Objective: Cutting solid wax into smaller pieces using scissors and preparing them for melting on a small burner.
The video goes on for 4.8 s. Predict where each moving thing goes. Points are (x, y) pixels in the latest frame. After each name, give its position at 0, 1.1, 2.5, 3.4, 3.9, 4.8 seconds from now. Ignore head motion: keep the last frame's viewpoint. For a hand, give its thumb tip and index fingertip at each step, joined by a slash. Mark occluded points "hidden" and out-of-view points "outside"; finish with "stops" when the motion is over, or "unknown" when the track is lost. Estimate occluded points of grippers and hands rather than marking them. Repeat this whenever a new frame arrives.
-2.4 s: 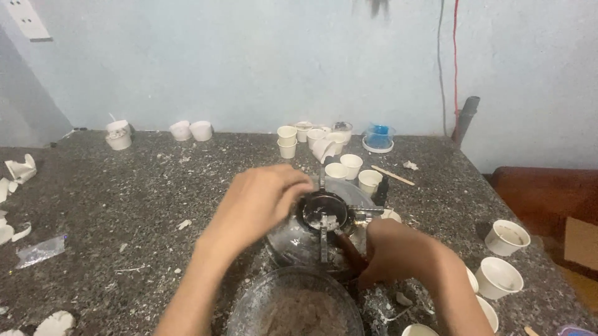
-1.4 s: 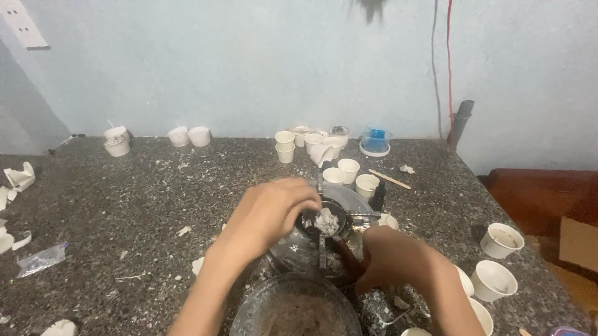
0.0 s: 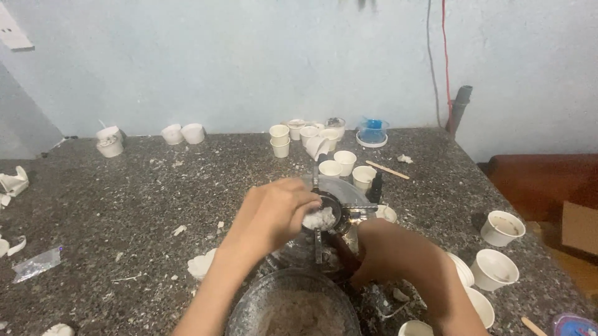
left hand: (315, 200)/(316, 207) (309, 198)/(316, 208) (289, 191)/(319, 199) (305, 199)/(325, 199) (318, 198)/(329, 210) (302, 192)/(314, 195)
right hand: (357, 283)/(357, 269) (360, 288)/(360, 274) (357, 286)/(360, 271) (356, 287)/(361, 281) (354, 288)/(361, 285) (351, 289)/(365, 280)

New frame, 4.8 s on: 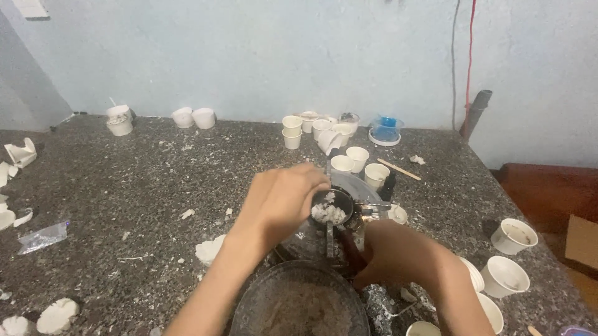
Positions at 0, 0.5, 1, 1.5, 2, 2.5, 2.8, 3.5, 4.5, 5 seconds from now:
left hand: (318, 185)/(329, 189) (316, 185)/(329, 185) (317, 185)/(327, 186) (320, 186)/(332, 189) (321, 190)/(332, 201) (319, 185)/(336, 187) (320, 189)/(337, 189) (326, 183)/(341, 186) (330, 180)/(336, 178) (325, 184)/(330, 181)
right hand: (361, 286)/(377, 279) (364, 283)/(362, 271) (364, 284)/(357, 271) (365, 285)/(370, 273) (362, 284)/(369, 273) (362, 285)/(368, 275) (364, 282)/(370, 274) (360, 284)/(368, 275) (361, 283)/(361, 269) (363, 284)/(363, 267)

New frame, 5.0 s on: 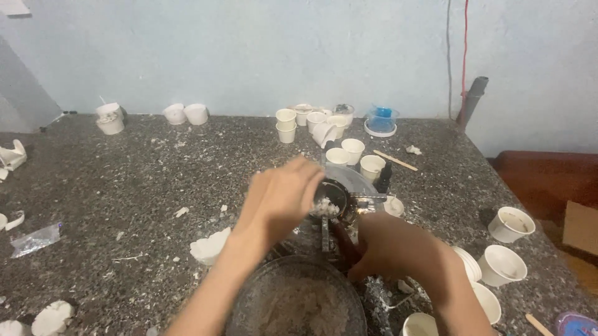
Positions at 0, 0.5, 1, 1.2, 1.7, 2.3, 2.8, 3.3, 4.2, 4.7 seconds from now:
left hand: (318, 178)/(323, 176) (329, 181)/(330, 176) (322, 173)/(326, 172) (316, 180)/(319, 179) (313, 173)/(322, 172) (316, 188)/(323, 186) (303, 178)/(319, 179) (310, 178)/(312, 192) (309, 166)/(310, 172) (313, 170)/(311, 168)
right hand: (359, 278)/(359, 261) (357, 279)/(359, 266) (356, 278)/(363, 261) (358, 276)/(359, 262) (355, 278)/(365, 266) (352, 282)/(363, 266) (354, 278)/(355, 266) (353, 280)/(352, 261) (348, 283)/(361, 269) (344, 285)/(370, 278)

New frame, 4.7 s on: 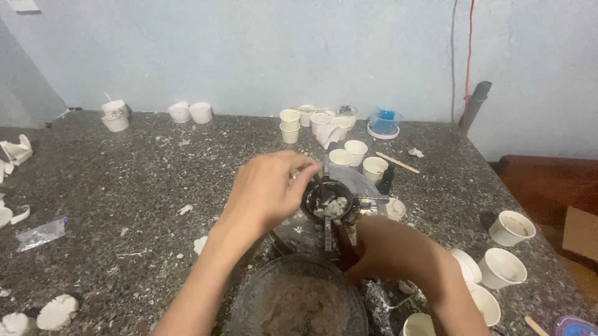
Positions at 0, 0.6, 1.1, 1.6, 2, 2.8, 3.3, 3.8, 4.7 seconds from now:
left hand: (319, 170)/(316, 169) (321, 185)/(324, 188) (322, 184)/(326, 185) (318, 177)/(321, 174) (320, 180)/(325, 178) (322, 171)/(325, 175) (327, 181)/(321, 202) (325, 170)/(326, 177) (329, 175)/(332, 180)
right hand: (347, 284)/(374, 277) (347, 282)/(368, 274) (347, 283)/(366, 276) (346, 281)/(357, 272) (347, 281)/(359, 272) (347, 282)/(361, 272) (348, 280)/(357, 271) (348, 284)/(369, 272) (352, 280)/(359, 276)

